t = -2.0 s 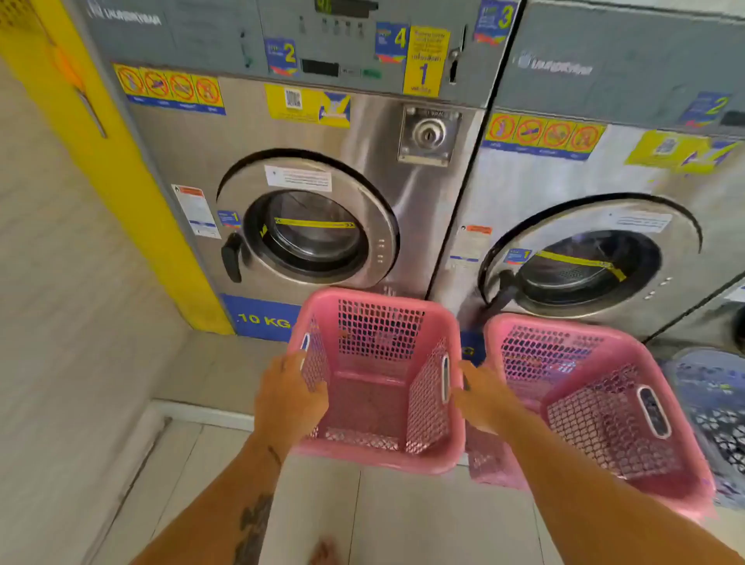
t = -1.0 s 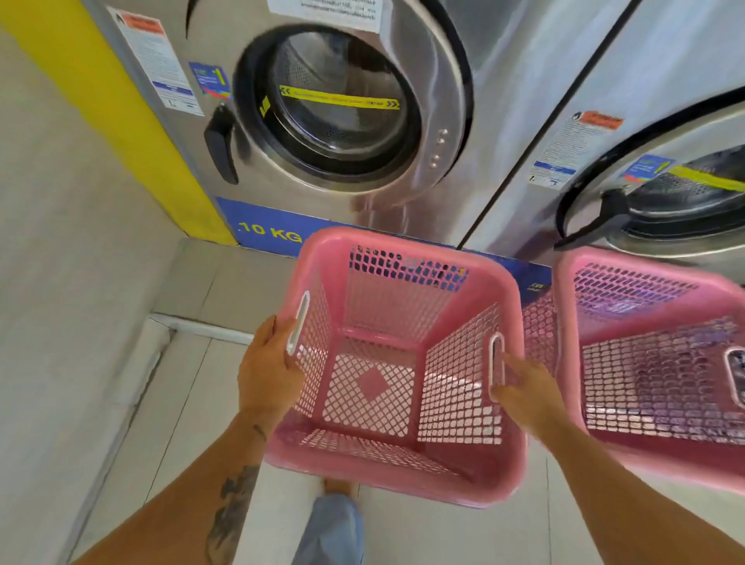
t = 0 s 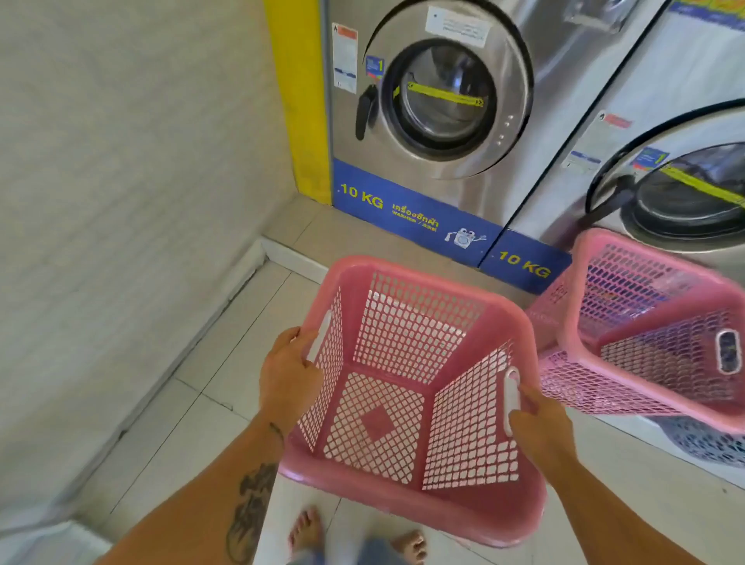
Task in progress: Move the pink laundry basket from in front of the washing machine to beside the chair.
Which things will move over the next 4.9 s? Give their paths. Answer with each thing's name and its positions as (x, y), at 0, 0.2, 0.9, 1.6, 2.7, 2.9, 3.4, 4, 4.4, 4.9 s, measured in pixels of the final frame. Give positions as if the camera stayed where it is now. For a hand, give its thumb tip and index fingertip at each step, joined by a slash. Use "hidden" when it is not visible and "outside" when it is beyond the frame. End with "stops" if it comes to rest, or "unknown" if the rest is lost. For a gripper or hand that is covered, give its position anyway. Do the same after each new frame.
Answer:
pink laundry basket: (413, 396) (378, 403) (324, 367) (298, 361) stops
pink laundry basket: (646, 332) (646, 332) (646, 332) (646, 332) (612, 330) (608, 333) (552, 363) (498, 407) (469, 416) (461, 426)
left hand: (308, 359)/(318, 326) (268, 369)/(281, 337) (240, 354)/(253, 329) (300, 349)/(314, 339) (582, 300)/(592, 283) (576, 301)/(588, 280) (496, 332)/(511, 309) (432, 374)/(442, 351) (419, 397)/(427, 370) (425, 415)/(426, 396)
right hand: (520, 424)/(515, 382) (472, 421)/(473, 384) (383, 391)/(383, 373) (420, 402)/(420, 377) (725, 378)/(734, 356) (728, 372)/(732, 352) (675, 398)/(661, 380) (599, 440)/(586, 424) (571, 463)/(559, 444) (565, 479)/(556, 458)

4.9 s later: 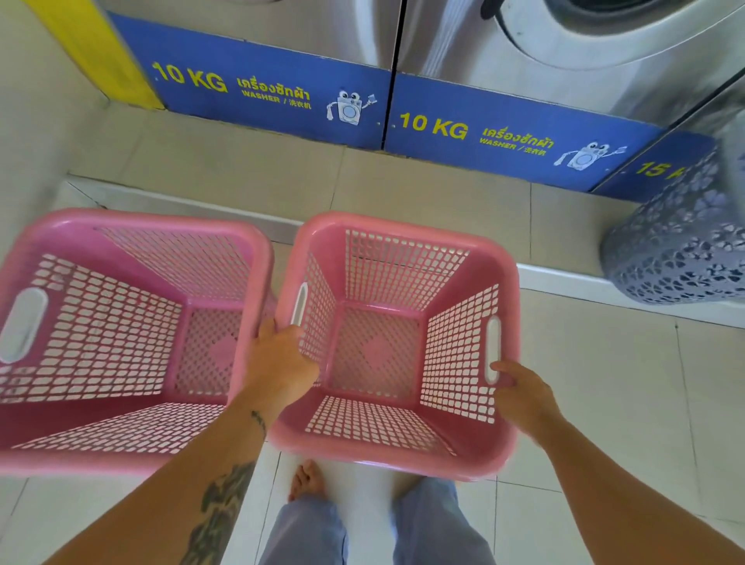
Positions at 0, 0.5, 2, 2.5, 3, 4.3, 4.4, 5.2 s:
round gray laundry basket: (681, 233) (681, 233) (715, 241) (687, 248) (653, 325) (592, 370) (596, 372) (600, 333)
left hand: (300, 365)/(303, 337) (456, 289)/(476, 270) outside/(740, 159) (730, 228)/(727, 178) (690, 345)/(659, 288) (592, 420)/(575, 384) (606, 428)/(596, 396) unknown
right hand: (506, 390)/(493, 364) (659, 358)/(660, 323) outside outside outside (741, 440)/(719, 409) outside/(732, 419) outside

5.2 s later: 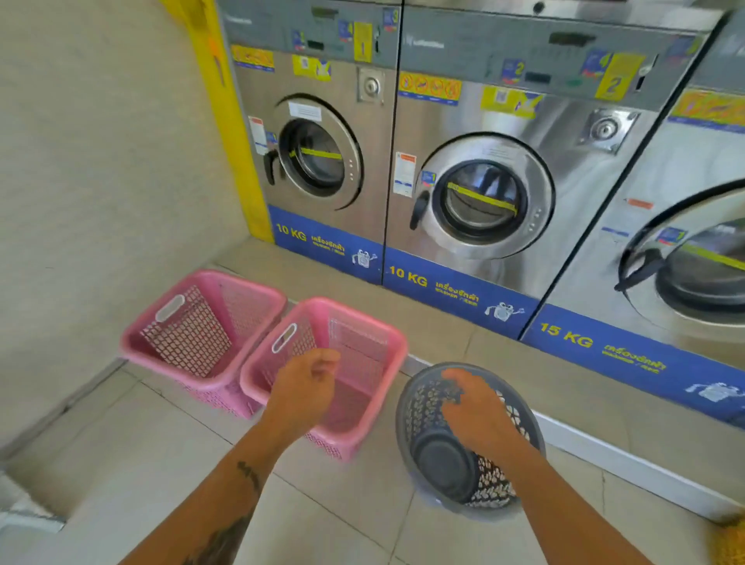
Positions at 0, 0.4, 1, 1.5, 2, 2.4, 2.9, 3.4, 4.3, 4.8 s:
pink laundry basket: (204, 335) (204, 335) (204, 335) (204, 335) (222, 342) (224, 347) (169, 340) (60, 367) outside hidden
left hand: (320, 366)/(332, 357) (126, 313)/(137, 305) (94, 272)/(112, 266) (127, 268)/(138, 257) (157, 306)/(165, 289) (151, 312)/(164, 297) (63, 313)/(73, 296) outside unknown
right hand: (441, 401)/(427, 371) (265, 320)/(258, 295) (198, 282)/(189, 269) (210, 282)/(218, 270) (229, 326)/(248, 309) (238, 333)/(253, 315) (210, 295)/(209, 274) (114, 275)/(96, 258) outside unknown

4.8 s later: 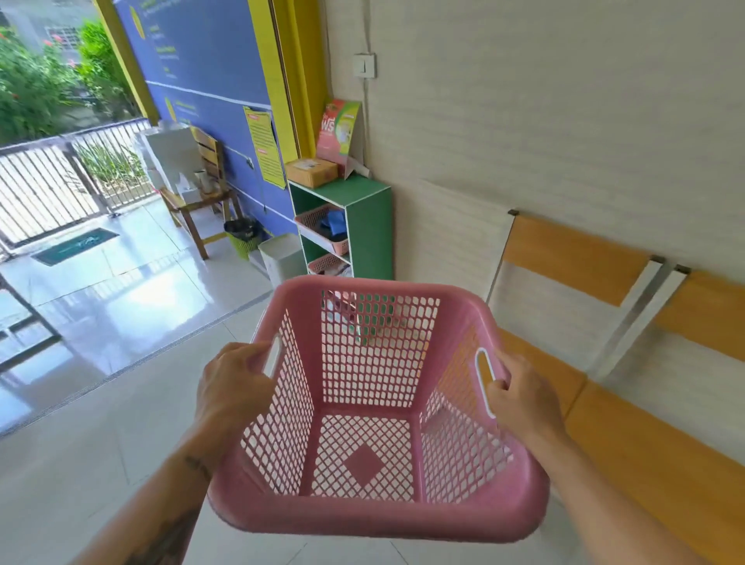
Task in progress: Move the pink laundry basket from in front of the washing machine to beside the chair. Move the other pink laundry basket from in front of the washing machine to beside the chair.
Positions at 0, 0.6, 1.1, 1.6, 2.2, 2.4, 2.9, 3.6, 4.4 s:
pink laundry basket: (378, 410) (351, 324) (374, 309) (392, 322) (397, 328) stops
left hand: (257, 369)/(267, 337) (269, 271)/(284, 260) (323, 255)/(337, 248) (358, 272)/(365, 269) (364, 286)/(374, 280) (360, 286)/(368, 283) (384, 254)/(397, 255) (582, 406)/(607, 421) unknown
right hand: (492, 370)/(486, 340) (414, 298)/(420, 277) (416, 298)/(431, 285) (421, 312)/(432, 305) (420, 323)/(425, 319) (415, 318)/(421, 311) (421, 298)/(444, 294) outside unknown

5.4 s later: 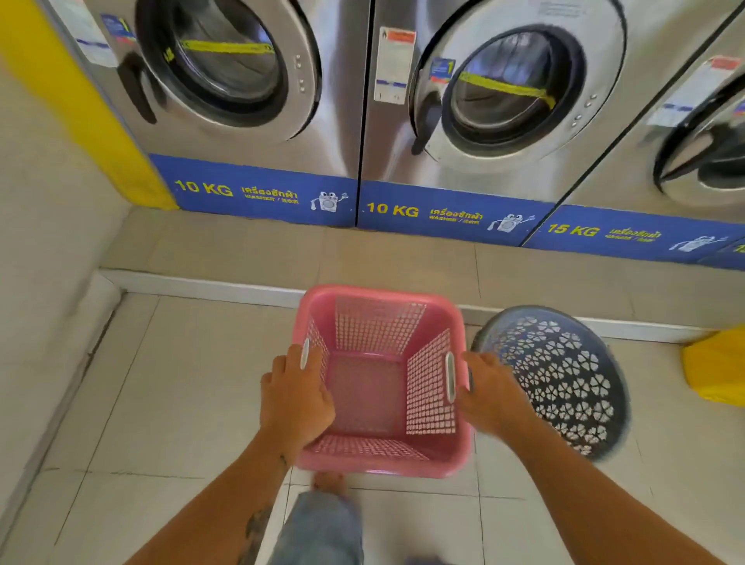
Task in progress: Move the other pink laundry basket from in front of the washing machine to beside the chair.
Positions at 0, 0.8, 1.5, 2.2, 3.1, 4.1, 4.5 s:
pink laundry basket: (382, 382) (373, 386) outside hidden hidden hidden hidden
left hand: (325, 383)/(319, 348) (295, 378)/(285, 353) outside unknown
right hand: (461, 391)/(458, 356) (447, 383)/(442, 344) (378, 472)/(308, 420) unknown

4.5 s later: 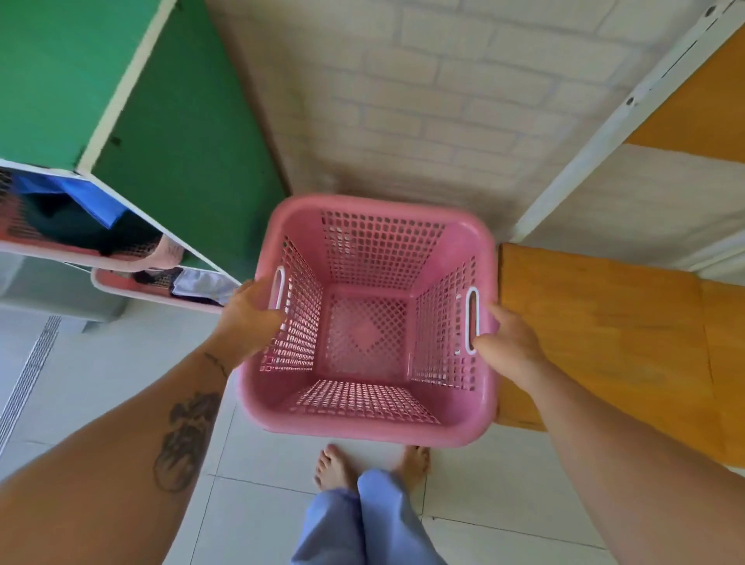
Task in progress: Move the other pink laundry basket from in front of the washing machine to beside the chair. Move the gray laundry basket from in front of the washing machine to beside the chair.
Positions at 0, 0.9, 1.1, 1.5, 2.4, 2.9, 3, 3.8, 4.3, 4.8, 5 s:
pink laundry basket: (370, 320) (393, 405) (393, 405) hidden hidden hidden hidden hidden hidden hidden hidden
left hand: (280, 315)/(276, 283) (629, 347)/(696, 282) outside unknown
right hand: (486, 345)/(487, 298) outside outside unknown

